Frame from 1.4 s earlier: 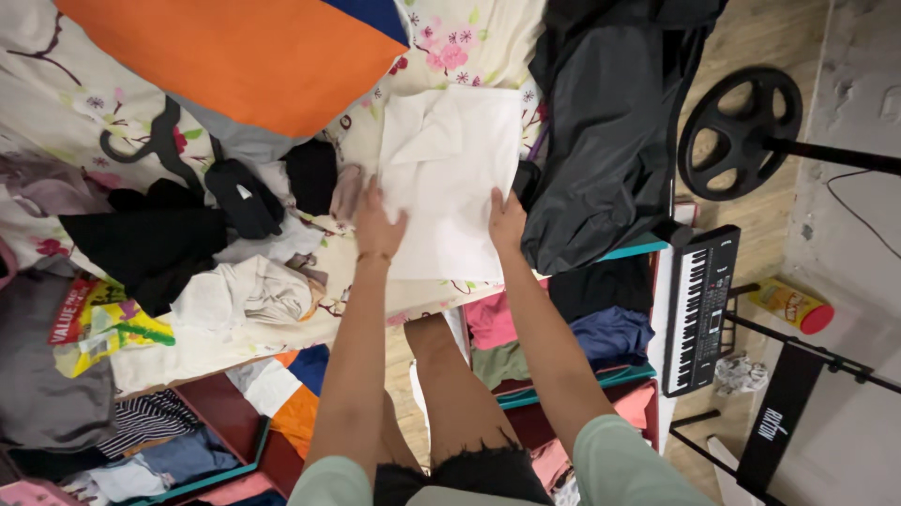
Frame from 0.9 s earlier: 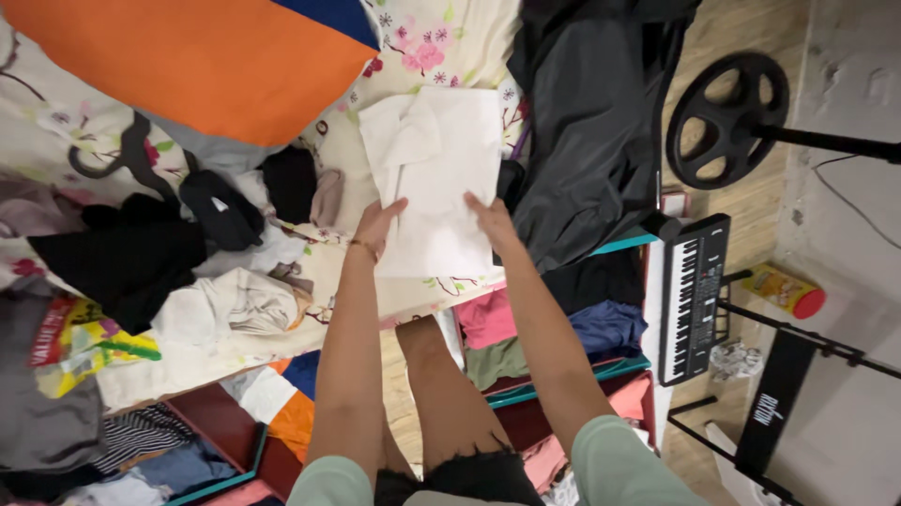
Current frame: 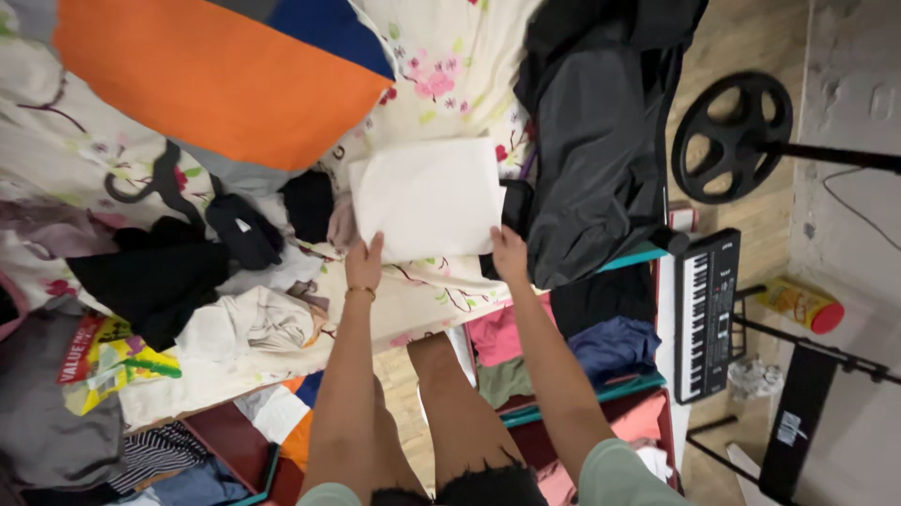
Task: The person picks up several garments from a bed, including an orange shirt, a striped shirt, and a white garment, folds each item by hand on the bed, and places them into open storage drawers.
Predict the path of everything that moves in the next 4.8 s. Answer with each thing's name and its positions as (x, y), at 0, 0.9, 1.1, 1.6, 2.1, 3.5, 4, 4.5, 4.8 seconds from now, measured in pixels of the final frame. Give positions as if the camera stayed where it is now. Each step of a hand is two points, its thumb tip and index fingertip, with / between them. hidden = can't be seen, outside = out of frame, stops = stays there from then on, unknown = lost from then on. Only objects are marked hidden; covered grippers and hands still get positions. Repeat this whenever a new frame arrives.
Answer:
white garment: (428, 200) (434, 208) (424, 222) (295, 376) (225, 491) (136, 461) stops
left hand: (380, 231)/(376, 239) (390, 233)/(363, 238) (383, 244)/(366, 246) (263, 416)/(265, 398) outside/(208, 501) (186, 451)/(123, 467) (186, 451)/(127, 466) outside outside
right hand: (494, 223)/(495, 220) (476, 223)/(503, 219) (466, 235)/(476, 229) (324, 367)/(332, 335) (221, 487)/(226, 460) (147, 467)/(95, 473) (147, 460)/(101, 460) outside outside

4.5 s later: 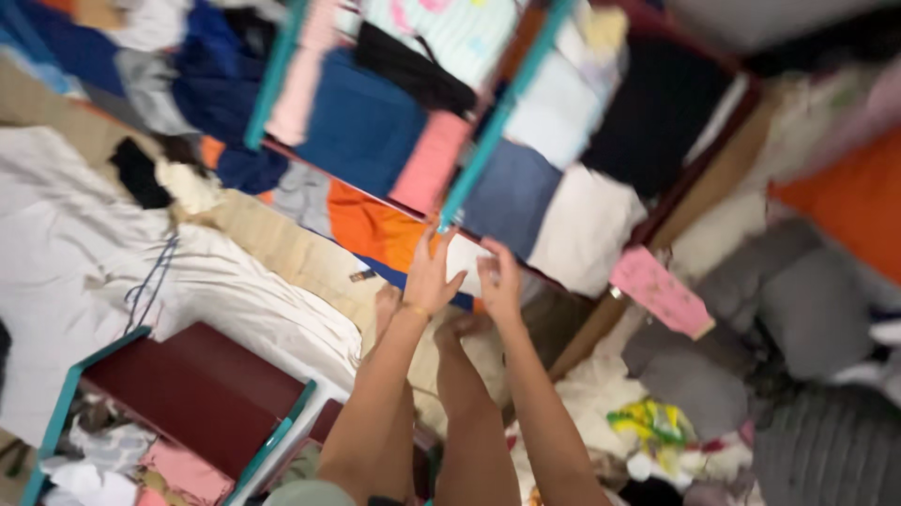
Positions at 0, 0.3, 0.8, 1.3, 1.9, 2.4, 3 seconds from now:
navy blue garment: (225, 101) (225, 101) (225, 101) (222, 98) (74, 156) (199, 355) outside
left hand: (465, 274)/(453, 226) (338, 271)/(304, 230) (205, 207)/(176, 175) (173, 196)/(155, 170) (138, 207)/(119, 169) (231, 377)/(234, 300) outside
right hand: (481, 259)/(489, 240) (374, 242)/(372, 233) (241, 187)/(235, 176) (240, 161)/(252, 159) (170, 185)/(174, 186) (263, 352)/(273, 349) outside

